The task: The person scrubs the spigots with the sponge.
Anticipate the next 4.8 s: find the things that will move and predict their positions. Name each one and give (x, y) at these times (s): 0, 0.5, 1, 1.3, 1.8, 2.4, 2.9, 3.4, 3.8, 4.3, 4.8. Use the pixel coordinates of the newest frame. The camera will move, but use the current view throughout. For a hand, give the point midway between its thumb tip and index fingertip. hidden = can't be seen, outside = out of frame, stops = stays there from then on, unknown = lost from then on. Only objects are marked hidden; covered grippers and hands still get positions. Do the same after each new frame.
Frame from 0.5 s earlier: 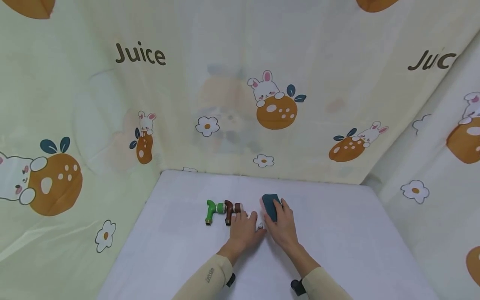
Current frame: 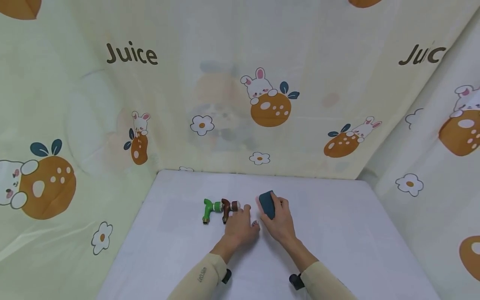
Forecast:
white spigot: (251, 217) (247, 210) (244, 205) (243, 203) (247, 205) (251, 207) (251, 207) (241, 205) (240, 199) (244, 206) (247, 214)
pink sponge with dark teal grip: (267, 204) (262, 205) (256, 207) (253, 205) (253, 200) (259, 200) (262, 202) (257, 206) (252, 206) (253, 201) (251, 200)
left hand: (260, 212) (253, 202) (256, 202) (257, 202) (262, 205) (262, 204) (261, 204) (254, 200) (255, 202) (259, 204) (258, 205)
right hand: (275, 201) (271, 202) (263, 202) (260, 201) (260, 194) (265, 195) (268, 196) (262, 199) (256, 202) (259, 195) (260, 194)

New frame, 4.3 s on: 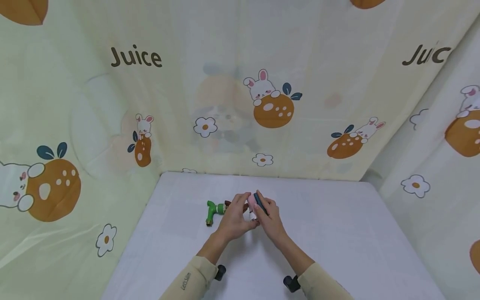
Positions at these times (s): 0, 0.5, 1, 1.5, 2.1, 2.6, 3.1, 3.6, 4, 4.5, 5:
white spigot: (247, 207) (251, 215) (254, 211) (251, 209) (240, 199) (247, 201) (248, 206) (236, 198) (235, 200) (239, 208) (240, 210)
left hand: (263, 205) (261, 207) (263, 207) (260, 205) (248, 194) (253, 198) (256, 200) (244, 191) (247, 197) (252, 208) (252, 208)

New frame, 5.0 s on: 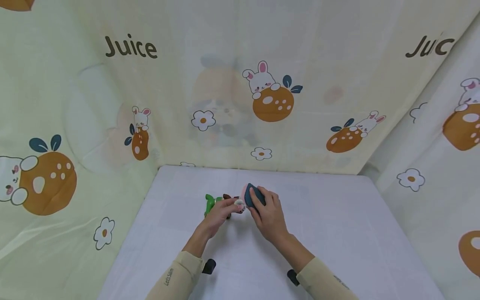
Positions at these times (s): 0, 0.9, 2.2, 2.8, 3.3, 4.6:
pink sponge with dark teal grip: (251, 196) (253, 197) (257, 197) (247, 204) stops

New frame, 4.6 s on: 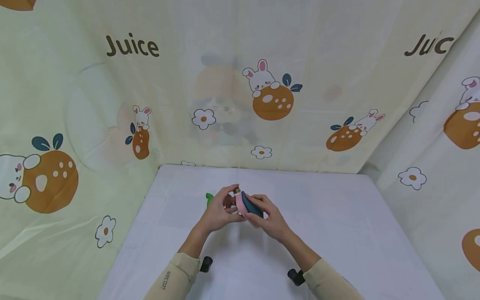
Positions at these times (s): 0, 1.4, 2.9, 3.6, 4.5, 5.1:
pink sponge with dark teal grip: (248, 205) (252, 199) (256, 198) (256, 198) (261, 199) (248, 199)
left hand: (251, 199) (253, 198) (242, 186) stops
right hand: (254, 203) (258, 193) (264, 190) (258, 192) (270, 191) (256, 198)

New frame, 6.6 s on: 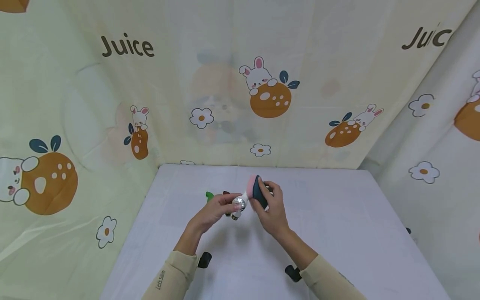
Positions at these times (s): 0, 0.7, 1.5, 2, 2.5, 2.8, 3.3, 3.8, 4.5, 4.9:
white spigot: (239, 203) (243, 204) (234, 194) (242, 200) (242, 200) (242, 201) (238, 199) (231, 193) (230, 196) (230, 198)
pink sponge with dark teal grip: (257, 192) (259, 193) (249, 202) (254, 198) (256, 200) (256, 202) (255, 205) (250, 199) stops
left hand: (251, 200) (252, 204) (244, 192) (251, 196) (251, 198) (251, 199) (245, 196) (240, 190) (233, 185) (238, 187)
right hand: (262, 188) (265, 186) (255, 197) (259, 192) (260, 194) (260, 196) (262, 198) (258, 196) stops

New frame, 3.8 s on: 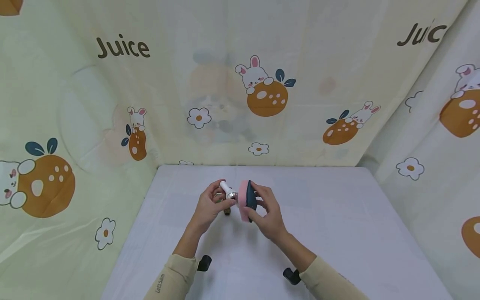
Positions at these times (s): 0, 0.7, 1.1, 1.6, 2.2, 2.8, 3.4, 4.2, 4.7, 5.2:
white spigot: (229, 193) (228, 195) (228, 198) (230, 199) (234, 199) (237, 201) (238, 203) (232, 200) (236, 201) (237, 202)
right hand: (256, 194) (255, 193) (253, 195) (253, 193) (259, 187) (262, 187) (263, 185) (256, 197) (259, 187) (259, 186)

